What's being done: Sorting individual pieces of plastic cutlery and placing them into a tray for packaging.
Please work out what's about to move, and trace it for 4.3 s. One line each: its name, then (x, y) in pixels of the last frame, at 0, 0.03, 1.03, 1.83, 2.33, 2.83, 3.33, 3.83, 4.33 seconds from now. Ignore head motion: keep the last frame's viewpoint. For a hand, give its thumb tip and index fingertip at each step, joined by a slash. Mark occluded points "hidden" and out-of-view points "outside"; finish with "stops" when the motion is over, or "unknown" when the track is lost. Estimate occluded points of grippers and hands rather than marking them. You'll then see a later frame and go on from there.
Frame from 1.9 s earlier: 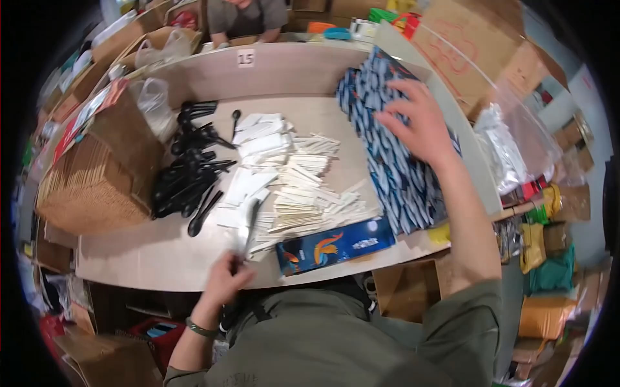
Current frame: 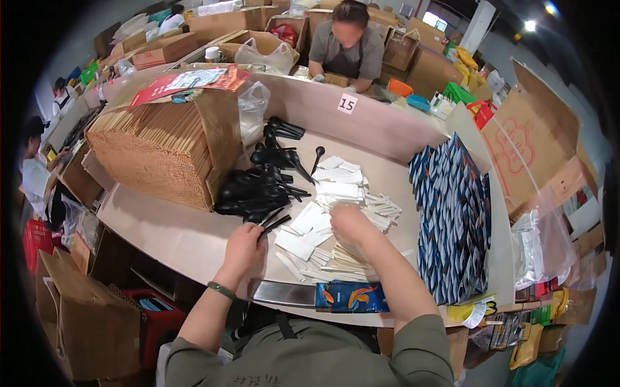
shiny metal loading tray: (289, 294) (289, 294) (289, 294) (289, 294) (289, 294) (287, 291) (281, 276) (287, 242) (351, 304)
blue printed pouch: (366, 297) (366, 297) (366, 297) (366, 297) (366, 297) (362, 301) (372, 303) (474, 220) hidden
blue printed pouch: hidden hidden hidden hidden hidden hidden (404, 293) (404, 293) (385, 296)
black plastic spoon: (263, 223) (264, 222) (275, 265) (281, 287) (281, 287) (285, 297) hidden hidden hidden
pair of wooden chopsticks: hidden hidden hidden hidden (176, 191) (286, 286) hidden hidden hidden
folded white napkin: (318, 224) (318, 224) (292, 287) (283, 283) (283, 283) hidden hidden hidden hidden
left hand: (260, 243)/(261, 232) (263, 241)/(264, 231) (271, 268)/(269, 264) (199, 139)/(196, 140) (172, 225)/(178, 227) (274, 291)/(271, 283) (310, 304)/(306, 284) (274, 275)/(259, 263) (328, 331)/(329, 313)
right hand: (337, 228)/(338, 226) (337, 228)/(338, 227) (298, 294)/(299, 279) (311, 307)/(306, 292) (314, 306)/(304, 295) (307, 312)/(300, 297) (306, 302)/(309, 294) (398, 208)/(404, 212) (329, 311)/(336, 295)

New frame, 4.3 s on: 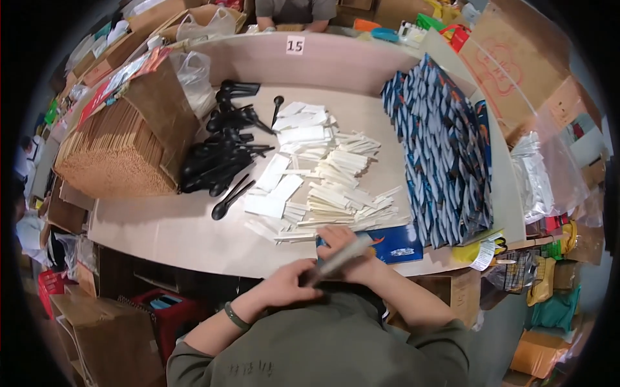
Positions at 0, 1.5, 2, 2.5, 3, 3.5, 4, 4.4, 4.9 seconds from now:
shiny metal loading tray: (337, 260) (268, 257) (268, 257) (268, 257) (268, 257) (268, 257) (268, 257) (268, 257) (260, 242)
blue printed pouch: (376, 246) (363, 247) (363, 247) (363, 247) (363, 247) (363, 247) (363, 247) (355, 252) (360, 260)
black plastic spoon: (229, 198) (229, 198) (239, 184) (258, 241) (266, 258) (266, 258) (266, 258) (266, 258) hidden
pair of wooden chopsticks: hidden hidden hidden hidden hidden hidden (151, 204) (267, 253) hidden
folded white napkin: (263, 206) (271, 201) (272, 258) (275, 253) (275, 253) (275, 253) (275, 253) hidden hidden
left hand: (320, 294)/(319, 273) (229, 235)/(225, 226) (240, 197)/(236, 189) (247, 249)/(249, 241) (129, 124)/(130, 127) (136, 128)/(138, 125) (156, 226)/(159, 221) (242, 257)/(237, 252) (302, 260)/(299, 243)
right hand: (320, 270)/(324, 251) (284, 202)/(289, 203) (290, 253)/(293, 250) (307, 248)/(302, 239) (299, 271)/(285, 259) (304, 269)/(287, 259) (303, 268)/(287, 259) (302, 274)/(287, 261) (306, 268)/(306, 252)

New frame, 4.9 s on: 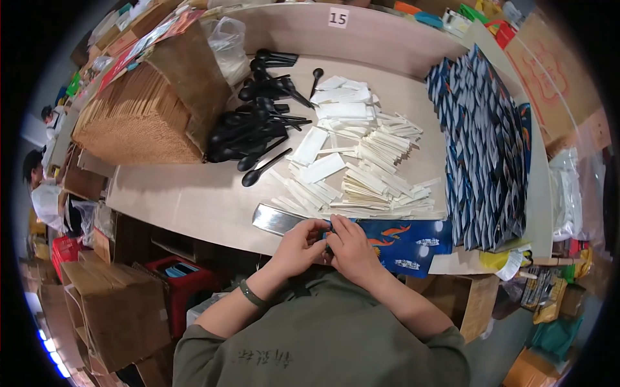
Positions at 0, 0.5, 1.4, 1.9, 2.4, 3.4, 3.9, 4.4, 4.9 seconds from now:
shiny metal loading tray: (284, 223) (299, 193) (316, 233) (308, 234) (294, 233) stops
blue printed pouch: (386, 251) (492, 170) hidden hidden hidden hidden hidden hidden hidden
blue printed pouch: (407, 233) (407, 233) (402, 236) (388, 238) stops
black plastic spoon: (263, 169) (263, 169) (263, 169) (263, 169) (262, 169) (271, 217) (294, 236) stops
folded white napkin: (323, 168) (323, 168) (323, 168) (323, 168) (317, 172) (295, 230) (305, 231) stops
left hand: (326, 245)/(325, 226) (280, 222)/(270, 209) (296, 258)/(288, 224) (300, 245)/(300, 209) (259, 192)/(257, 181) (267, 222)/(266, 219) (178, 130)/(179, 132) (153, 98)/(152, 97) (247, 233)/(251, 231)
right hand: (329, 253)/(331, 238) (386, 163)/(396, 165) (343, 237)/(352, 241) (379, 187)/(383, 185) (343, 163)/(347, 164) (311, 241)/(315, 229) (317, 255)/(308, 240) (332, 252)/(320, 243) (336, 250)/(321, 241)

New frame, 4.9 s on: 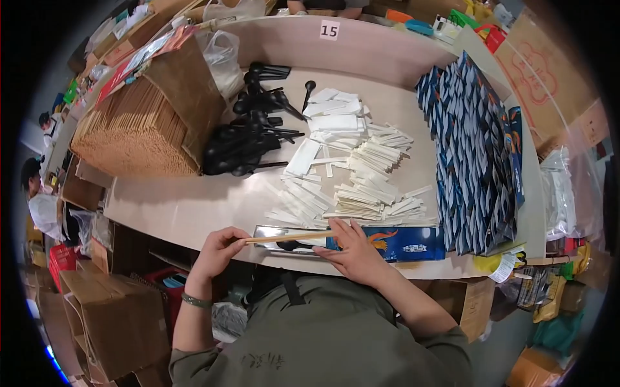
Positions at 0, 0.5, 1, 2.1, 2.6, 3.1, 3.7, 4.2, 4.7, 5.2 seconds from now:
shiny metal loading tray: (291, 241) (293, 239) (289, 250) (311, 235) (303, 243) (278, 246) stops
blue printed pouch: (387, 244) (373, 261) (384, 263) hidden hidden hidden hidden hidden hidden hidden
blue printed pouch: hidden (399, 241) (399, 241) (396, 246) (373, 247) stops
black plastic spoon: hidden hidden hidden hidden hidden hidden (260, 172) (249, 181) (264, 216) (280, 250)
black plastic spoon: hidden hidden hidden hidden hidden hidden hidden (262, 188) (249, 190) (249, 190)
folded white napkin: (302, 158) (302, 158) (302, 158) (302, 158) (302, 158) (307, 166) (296, 190) (282, 247) hidden hidden
left hand: (245, 244)/(248, 242) (282, 236)/(269, 221) (288, 264)/(283, 224) (294, 258)/(285, 233) (303, 236)/(299, 208) (297, 166)/(290, 161) (260, 184)/(255, 175) (249, 188)/(247, 177) (288, 249)/(290, 243) (161, 112)/(160, 113)
right hand: (332, 259)/(317, 250) (317, 264)/(319, 242) (309, 265)/(304, 250) (339, 245)/(350, 247) (347, 213)/(351, 215) (384, 192)/(390, 193) (313, 203)/(315, 199) (298, 248)/(304, 245) (321, 263)/(309, 242) (327, 256)/(318, 241)

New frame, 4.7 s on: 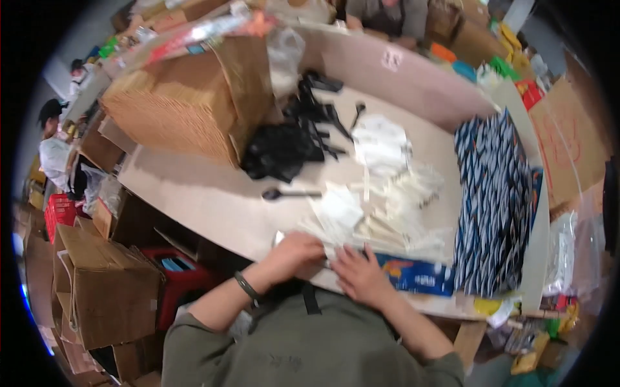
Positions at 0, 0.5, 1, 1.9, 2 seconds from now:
shiny metal loading tray: (305, 249) (305, 249) (305, 249) (309, 237) (310, 238)
blue printed pouch: (405, 274) (405, 274) (405, 274) (402, 287) (403, 289)
black plastic spoon: (308, 227) (316, 263) (316, 263) hidden hidden
left hand: (314, 262)/(318, 257) (224, 94)/(222, 96) (194, 167)/(198, 166) (328, 259)/(327, 246) (336, 266)/(337, 254)

